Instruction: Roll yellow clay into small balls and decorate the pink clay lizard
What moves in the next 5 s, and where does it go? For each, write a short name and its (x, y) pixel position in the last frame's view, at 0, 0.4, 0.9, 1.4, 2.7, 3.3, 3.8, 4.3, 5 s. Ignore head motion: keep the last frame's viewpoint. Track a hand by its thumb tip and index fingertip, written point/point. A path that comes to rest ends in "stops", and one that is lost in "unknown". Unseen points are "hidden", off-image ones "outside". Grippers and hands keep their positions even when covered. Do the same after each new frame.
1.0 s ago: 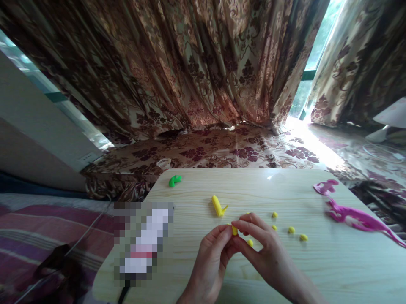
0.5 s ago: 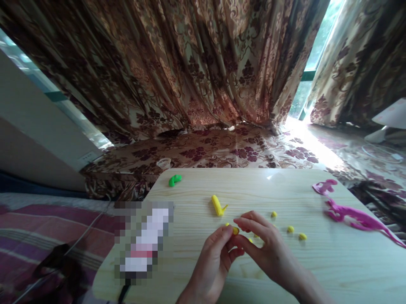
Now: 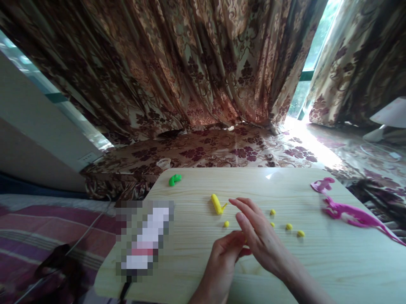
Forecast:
yellow clay piece: hidden hidden hidden hidden (230, 251) (228, 255) (227, 257) (222, 259) (222, 254)
left hand: (244, 236)/(253, 234) (208, 225)/(225, 205) (214, 221)/(232, 207) (213, 220)/(232, 208) (231, 254)/(235, 242) (225, 262)/(234, 256) (224, 261)/(229, 254) (217, 271)/(224, 259) (225, 256)/(232, 260)
right hand: (241, 214)/(231, 201) (195, 273)/(198, 222) (213, 239)/(214, 206) (217, 263)/(211, 227) (255, 223)/(246, 208) (242, 270)/(227, 257) (247, 281)/(226, 258) (241, 284)/(223, 261) (247, 277)/(224, 254)

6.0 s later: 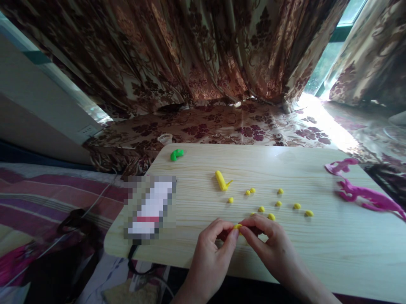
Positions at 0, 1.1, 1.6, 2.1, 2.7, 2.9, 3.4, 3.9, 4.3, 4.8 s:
yellow clay piece: (237, 226) (238, 232) (236, 232) (238, 231) (243, 233) (242, 227) (245, 238) (243, 228) (244, 233) (241, 228)
left hand: (237, 231)/(240, 236) (231, 247)/(238, 243) (231, 241)/(237, 230) (235, 229)/(238, 227) (241, 235)/(243, 235) (242, 233)/(240, 232) (244, 233)/(245, 236) (244, 233)/(242, 228) (246, 239)/(246, 234) (243, 233)/(242, 226)
right hand: (243, 228)/(237, 229) (252, 253)/(235, 234) (254, 254)/(235, 232) (264, 246)/(245, 224) (250, 229)/(245, 237) (249, 233)/(244, 233) (248, 231)/(245, 236) (246, 233)/(242, 237) (247, 235)/(245, 239) (249, 235)/(246, 240)

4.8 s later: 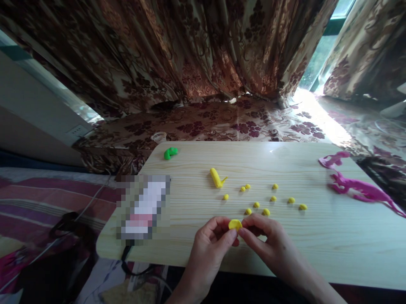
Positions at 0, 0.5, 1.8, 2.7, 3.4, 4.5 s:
yellow clay piece: (235, 225) (236, 229) (235, 227) (213, 193) (220, 183) (228, 208)
left hand: (236, 229)/(236, 223) (239, 231)/(241, 232) (238, 228)/(239, 229) (215, 196)/(218, 195) (220, 184)/(227, 180) (226, 202)/(232, 201)
right hand: (243, 231)/(240, 236) (244, 228)/(243, 234) (244, 229)/(242, 223) (245, 182)/(235, 182) (223, 176)/(223, 181) (239, 197)/(238, 198)

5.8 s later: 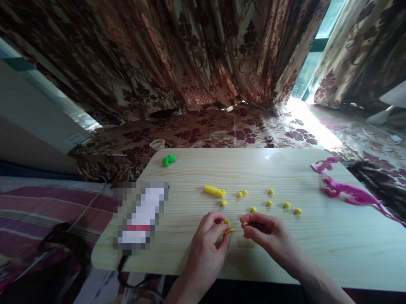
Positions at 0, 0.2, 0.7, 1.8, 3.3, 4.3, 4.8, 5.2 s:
yellow clay piece: (230, 231) (228, 229) (233, 226) (236, 229) (240, 228) (241, 228) (241, 232) (240, 235)
left hand: (229, 232)/(236, 230) (230, 231)/(235, 229) (234, 224)/(236, 223) (236, 226)/(239, 224) (239, 237)/(245, 228) (241, 235)/(242, 226) (236, 230)/(241, 229) (238, 231)/(242, 231)
right hand: (244, 227)/(242, 225) (246, 223)/(242, 226) (242, 231)/(237, 232) (243, 229)/(242, 231) (247, 234)/(244, 225) (247, 235)/(245, 228) (248, 238)/(244, 234) (248, 239)/(242, 237)

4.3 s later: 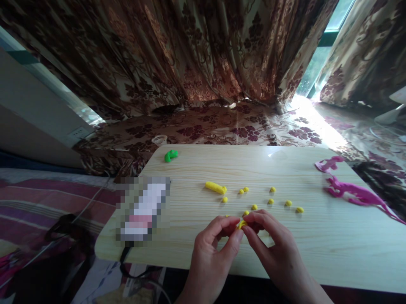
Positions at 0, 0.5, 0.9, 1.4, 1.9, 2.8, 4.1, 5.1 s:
yellow clay piece: (242, 225) (242, 229) (241, 231) (241, 232) (243, 231) (243, 233) (243, 225) (244, 226)
left hand: (241, 232)/(243, 222) (237, 227)/(241, 226) (239, 227)/(243, 228) (239, 227)/(244, 227) (240, 224)/(245, 227) (240, 226)/(248, 231) (244, 231)/(246, 227) (244, 233)/(250, 224)
right hand: (248, 231)/(246, 224) (249, 235)/(245, 231) (249, 236)/(243, 233) (249, 237)/(243, 236) (252, 241)/(246, 243) (251, 243)/(245, 242) (255, 232)/(254, 231) (251, 232)/(247, 231)

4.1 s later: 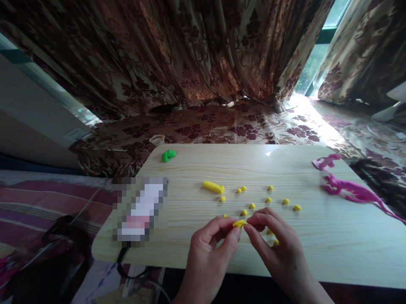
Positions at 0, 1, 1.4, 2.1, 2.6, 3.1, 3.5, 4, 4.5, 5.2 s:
yellow clay piece: (239, 224) (240, 226) (240, 226) (240, 222) (243, 224) (238, 232) (239, 234) (240, 232) (247, 225) (245, 216)
left hand: (240, 230)/(243, 226) (241, 232)/(247, 223) (240, 231)/(244, 221) (237, 228)/(238, 221) (241, 230)/(241, 221) (242, 236)/(244, 230) (245, 237)/(248, 228) (243, 233)/(244, 227) (249, 229)/(249, 221) (248, 218)/(250, 215)
right hand: (251, 231)/(250, 231) (248, 231)/(244, 230) (249, 231)/(246, 227) (249, 231)/(249, 230) (250, 231)/(249, 229) (248, 234)/(242, 235) (248, 234)/(241, 240) (250, 226)/(239, 222) (254, 229)/(249, 230) (256, 223)/(249, 219)

